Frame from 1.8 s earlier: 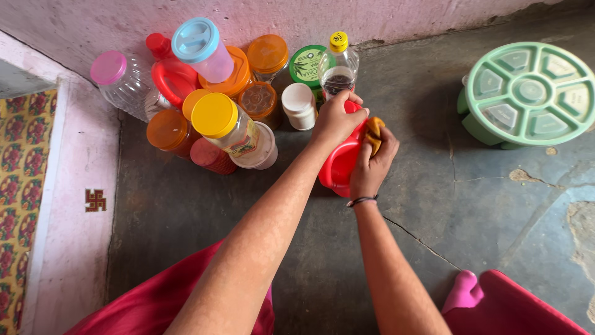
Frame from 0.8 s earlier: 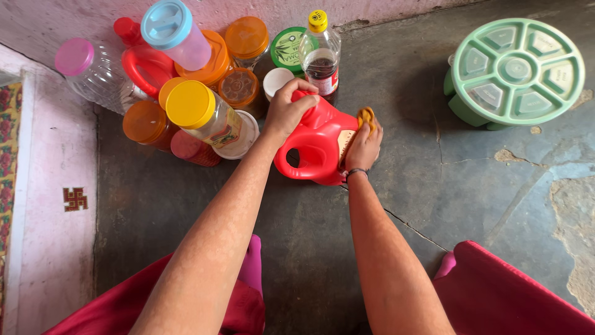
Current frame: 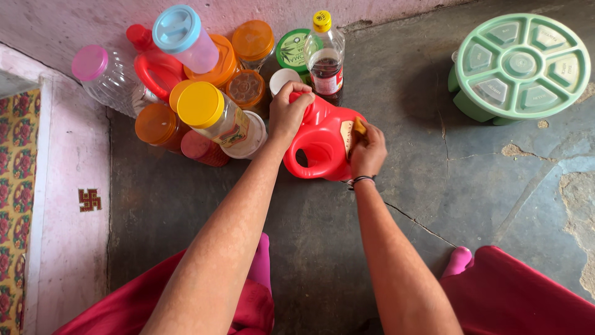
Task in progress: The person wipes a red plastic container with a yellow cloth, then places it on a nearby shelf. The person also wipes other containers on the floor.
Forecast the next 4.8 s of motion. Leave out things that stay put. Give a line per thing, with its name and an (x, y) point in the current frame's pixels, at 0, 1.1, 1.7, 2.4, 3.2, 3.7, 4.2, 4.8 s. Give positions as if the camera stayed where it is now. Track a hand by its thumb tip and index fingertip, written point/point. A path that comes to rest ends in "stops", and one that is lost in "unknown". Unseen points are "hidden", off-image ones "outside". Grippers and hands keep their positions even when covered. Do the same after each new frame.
red plastic jug with handle: (324, 140) (324, 142) (319, 141) (317, 140) (316, 142) (320, 141) (310, 147) (350, 163)
yellow cloth: (359, 128) (367, 132) (330, 126) (338, 130) (331, 119) (358, 142) (360, 116) (318, 128)
left hand: (309, 96)/(307, 93) (322, 95)/(319, 91) (323, 88)/(321, 87) (331, 88)/(330, 86) (320, 84)/(319, 83) (319, 87)/(318, 86) (309, 102)/(308, 99) (316, 109)/(318, 108)
right hand: (364, 139)/(362, 122) (365, 146)/(367, 122) (323, 139)/(326, 132) (324, 137)/(329, 98) (316, 134)/(330, 93) (351, 138)/(362, 125) (357, 116)/(369, 101) (318, 133)/(326, 123)

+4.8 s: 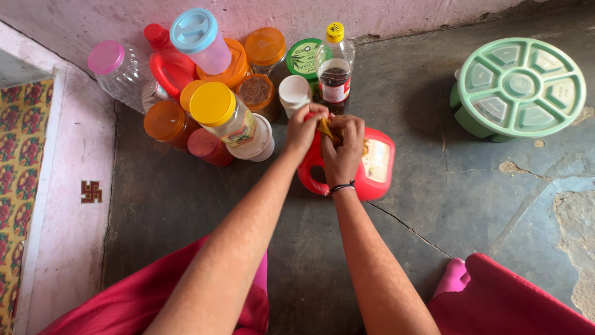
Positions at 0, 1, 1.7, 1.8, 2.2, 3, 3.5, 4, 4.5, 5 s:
red plastic jug with handle: (358, 162) (369, 166) (372, 163) (372, 169) (390, 160) (369, 158) (369, 158) (369, 158) (369, 158) (353, 150)
yellow cloth: (326, 129) (379, 161) (374, 167) (386, 155) (433, 119) (408, 72) (423, 56) (415, 97) (437, 102) (371, 125)
left hand: (324, 112)/(326, 111) (338, 121)/(337, 120) (333, 122)/(328, 122) (353, 131)/(346, 124) (374, 154)/(376, 121) (402, 76)/(410, 66) (423, 90)/(433, 81) (420, 61)/(432, 44) (409, 98)/(410, 69) (360, 129)/(353, 106)
right hand: (326, 134)/(334, 125) (367, 159)/(377, 139) (357, 183)/(368, 159) (377, 167)/(384, 150) (415, 134)/(443, 118) (420, 90)/(426, 55) (434, 71)/(432, 62) (424, 86)/(417, 78) (442, 73)/(457, 59) (369, 129)/(362, 101)

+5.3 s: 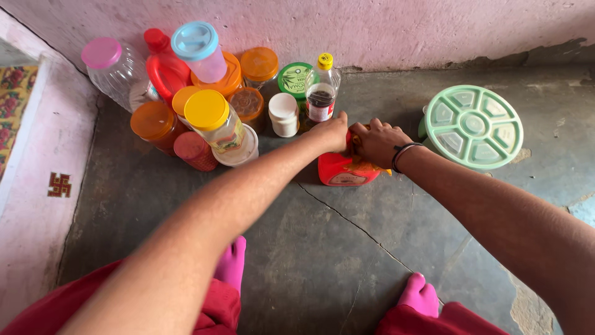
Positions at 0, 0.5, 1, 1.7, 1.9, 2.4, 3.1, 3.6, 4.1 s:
yellow cloth: (361, 154) (355, 147) (355, 127) (360, 134) (359, 138) (367, 105) (368, 83) (353, 123) (346, 134)
left hand: (345, 149)/(339, 124) (347, 157)/(336, 122) (347, 148)/(339, 121) (346, 153)/(341, 126) (346, 153)/(339, 126) (341, 155)/(336, 128) (375, 78)/(381, 65) (354, 153)/(363, 132) (340, 148)/(354, 125)
right hand: (353, 150)/(355, 130) (347, 133)/(354, 119) (353, 136)/(353, 119) (354, 152)/(357, 128) (351, 142)/(357, 125) (363, 111)/(367, 99) (362, 99)/(375, 57) (378, 151)/(384, 135) (376, 149)/(385, 137)

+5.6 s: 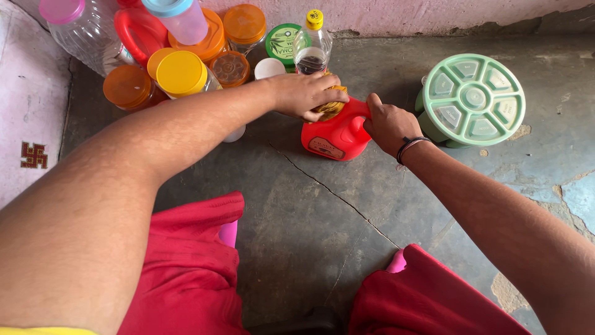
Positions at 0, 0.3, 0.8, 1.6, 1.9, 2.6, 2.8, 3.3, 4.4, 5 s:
yellow cloth: (331, 102) (333, 104) (329, 101) (331, 100) (335, 101) (350, 90) (339, 98) (346, 100) (342, 103) (367, 42)
left hand: (321, 118)/(346, 98) (323, 118)/(343, 97) (314, 115)/(343, 99) (313, 115)/(345, 98) (323, 115)/(343, 92) (342, 110)/(352, 81) (338, 129)/(347, 94) (335, 113)/(349, 95) (339, 104)/(362, 98) (362, 47)/(365, 27)

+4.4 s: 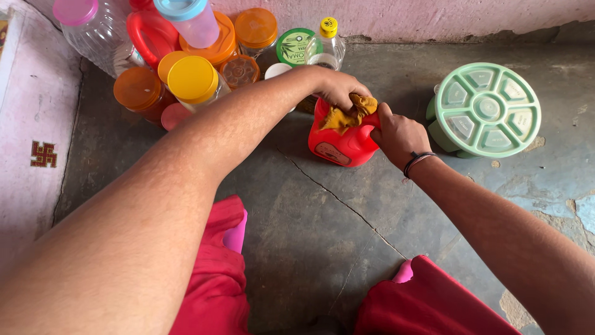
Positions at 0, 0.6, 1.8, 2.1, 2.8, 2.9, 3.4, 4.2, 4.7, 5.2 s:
yellow cloth: (350, 112) (377, 53) (343, 110) (354, 108) (322, 90) (307, 106) (339, 118) (338, 117) (326, 105) (320, 107)
left hand: (347, 112)/(369, 107) (372, 58)/(376, 39) (323, 124)/(344, 93) (338, 118)/(347, 90) (311, 103)/(317, 85) (300, 119)/(296, 108) (340, 112)/(338, 103) (333, 114)/(328, 119) (335, 111)/(336, 116) (321, 110)/(327, 110)
right hand: (370, 133)/(384, 119) (375, 126)/(385, 116) (351, 133)/(366, 113) (349, 133)/(365, 115) (348, 135)/(361, 109) (347, 137)/(360, 111) (353, 139)/(363, 113) (356, 142)/(367, 111) stops

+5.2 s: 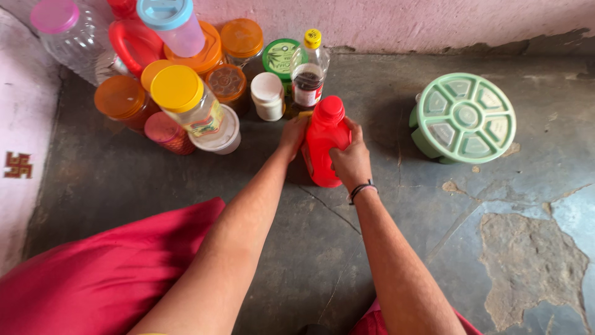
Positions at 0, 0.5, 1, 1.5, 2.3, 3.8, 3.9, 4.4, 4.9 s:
red plastic jug with handle: (326, 144) (336, 145) (333, 143) (330, 150) (340, 161) (343, 154) (342, 154) (338, 144) (337, 146)
yellow cloth: (303, 115) (313, 130) (309, 128) (314, 196) (387, 133) (363, 165) (366, 190) (344, 149) (359, 175)
left hand: (304, 119)/(311, 119) (319, 134)/(318, 127) (311, 130)/(313, 136) (317, 182)/(323, 185) (384, 134)/(391, 139) (360, 115)/(366, 90) (358, 117)/(364, 93) (366, 114)/(360, 99) (355, 102)/(345, 92)
right hand: (336, 151)/(346, 119) (338, 151)/(355, 122) (344, 152)/(357, 121) (330, 147)/(350, 124) (404, 117)/(398, 121) (362, 174)/(363, 163) (377, 188)/(374, 174) (341, 158)/(352, 145) (367, 170)/(365, 160)

